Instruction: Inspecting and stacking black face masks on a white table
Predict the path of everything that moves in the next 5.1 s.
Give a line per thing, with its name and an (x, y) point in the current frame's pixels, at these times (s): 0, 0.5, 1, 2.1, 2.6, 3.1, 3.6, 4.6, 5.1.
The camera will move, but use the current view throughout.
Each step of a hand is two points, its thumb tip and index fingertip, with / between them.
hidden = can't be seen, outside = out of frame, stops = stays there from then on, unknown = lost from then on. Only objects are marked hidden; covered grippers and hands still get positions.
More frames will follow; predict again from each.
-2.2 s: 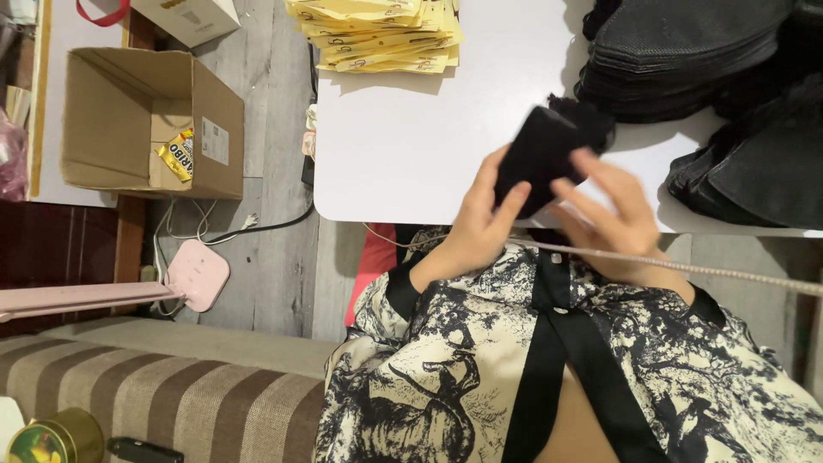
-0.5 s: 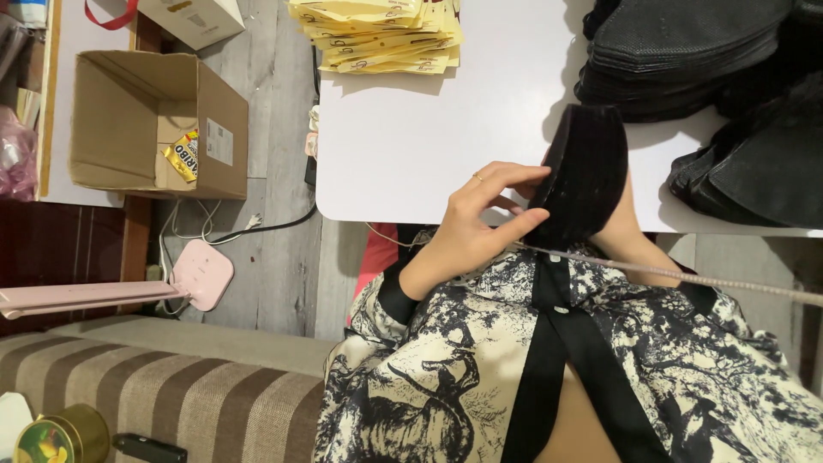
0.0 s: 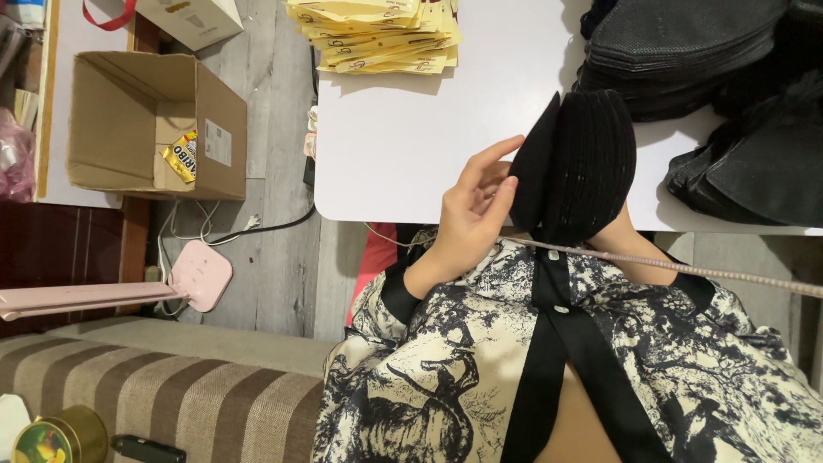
stack of black face masks: (577, 167) (574, 169) (573, 171) (570, 172) (569, 169) (566, 170) (567, 170) (557, 175) (560, 177)
left hand: (506, 179)/(510, 136) (528, 191)/(531, 173) (518, 178)/(515, 173) (524, 192)/(527, 178) (545, 202)/(541, 173) (513, 172)/(511, 135) (514, 180)/(519, 137) (522, 186)/(519, 175) (530, 192)/(532, 177)

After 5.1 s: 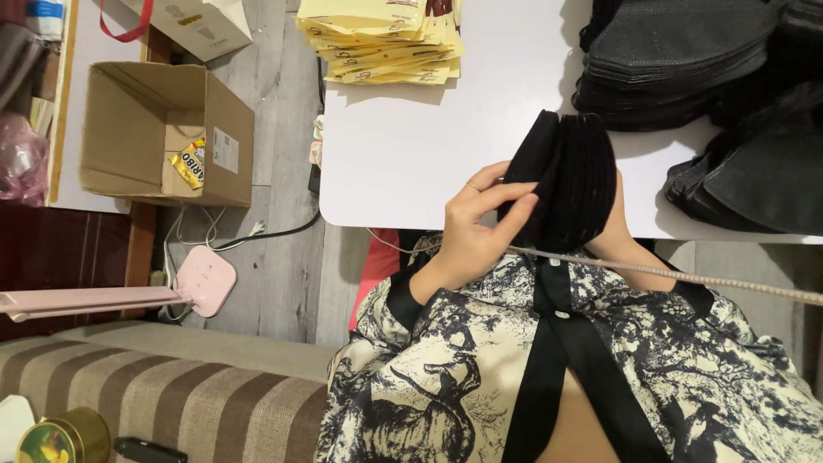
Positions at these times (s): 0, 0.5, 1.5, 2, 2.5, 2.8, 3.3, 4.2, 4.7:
left hand: (532, 198)/(534, 182) (538, 208)/(540, 173) (527, 200)/(541, 168) (549, 216)/(550, 178) (552, 218)/(545, 173) (536, 205)/(550, 171) (553, 222)/(547, 176) stops

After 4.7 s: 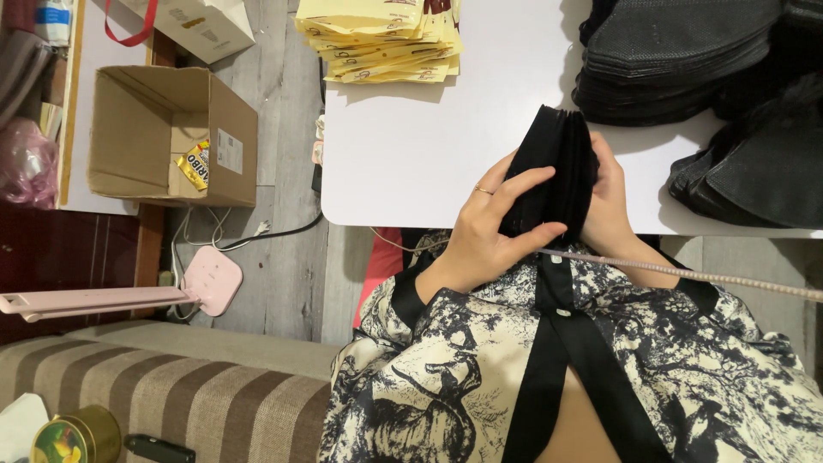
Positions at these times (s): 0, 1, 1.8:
stack of black face masks: (552, 174) (552, 172) (585, 187)
left hand: (559, 221)/(549, 169) (544, 210)/(547, 167) (540, 200)/(531, 153)
right hand: (551, 172)/(565, 148) (552, 169)/(564, 150) (613, 190)/(640, 154)

